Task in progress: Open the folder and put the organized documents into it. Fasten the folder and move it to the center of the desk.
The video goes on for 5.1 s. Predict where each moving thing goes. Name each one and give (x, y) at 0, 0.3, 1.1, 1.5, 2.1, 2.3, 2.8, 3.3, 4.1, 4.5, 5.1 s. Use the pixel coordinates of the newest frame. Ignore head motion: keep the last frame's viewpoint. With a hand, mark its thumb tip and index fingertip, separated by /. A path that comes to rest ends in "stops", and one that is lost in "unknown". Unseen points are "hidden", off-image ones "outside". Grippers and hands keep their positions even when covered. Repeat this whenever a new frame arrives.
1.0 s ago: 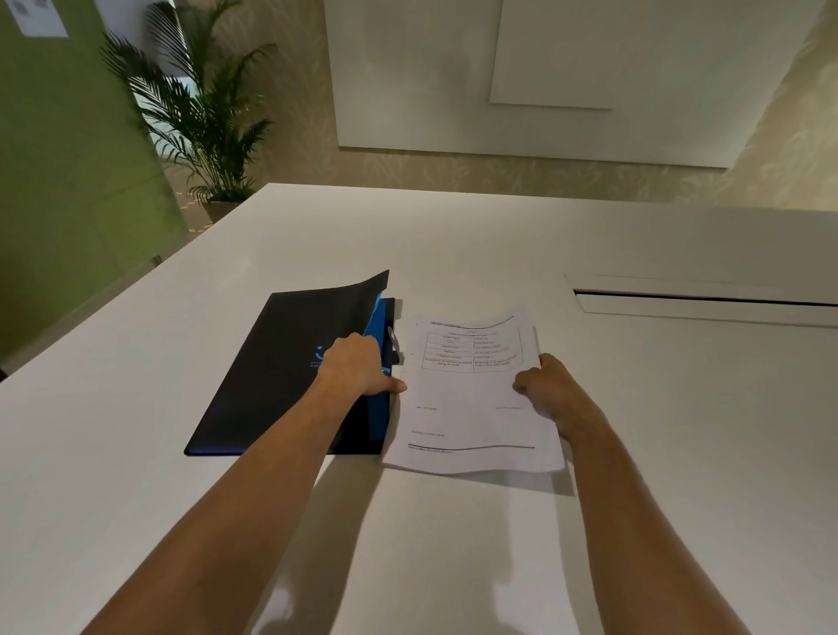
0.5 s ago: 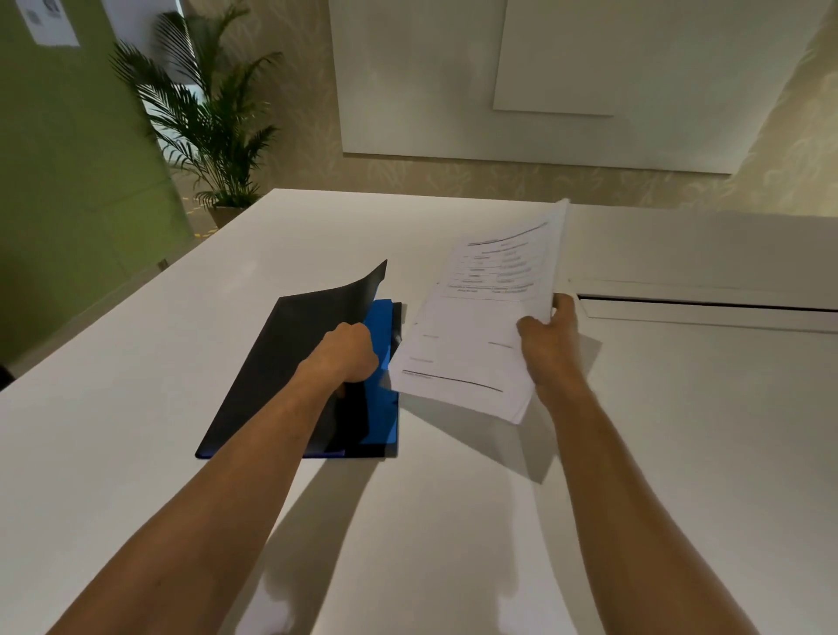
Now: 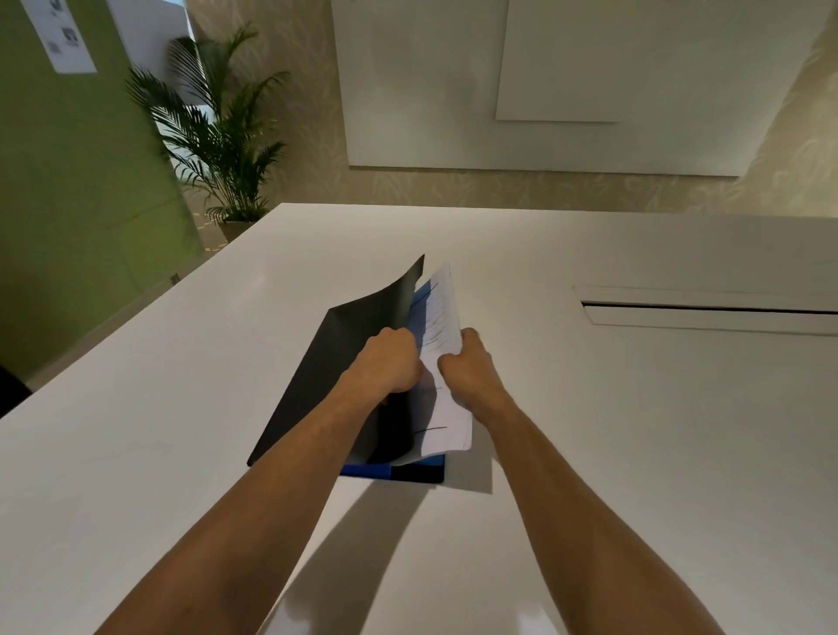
black folder with blue smiley: (343, 373) (381, 379) (407, 389) (409, 390) (407, 389) (408, 390) (411, 389) (425, 389) (528, 285) (534, 257) (522, 259)
stack of white printed documents: (432, 371) (447, 415) hidden hidden hidden hidden hidden hidden hidden hidden hidden
left hand: (414, 366)/(407, 360) (449, 342)/(440, 351) (497, 394)/(469, 376) (473, 395)/(456, 392) (468, 390)/(467, 369) (468, 390)/(467, 369) (404, 379)/(377, 359) (386, 369)/(356, 352) (482, 289)/(473, 268) (493, 263)/(489, 252) (479, 255)/(478, 255)
right hand: (444, 354)/(454, 335) (432, 369)/(435, 362) (493, 368)/(495, 356) (482, 380)/(476, 371) (479, 392)/(473, 373) (480, 393)/(473, 374) (485, 390)/(502, 387) (486, 391)/(500, 390) (583, 303)/(596, 288) (575, 272)/(589, 261) (560, 265)/(564, 263)

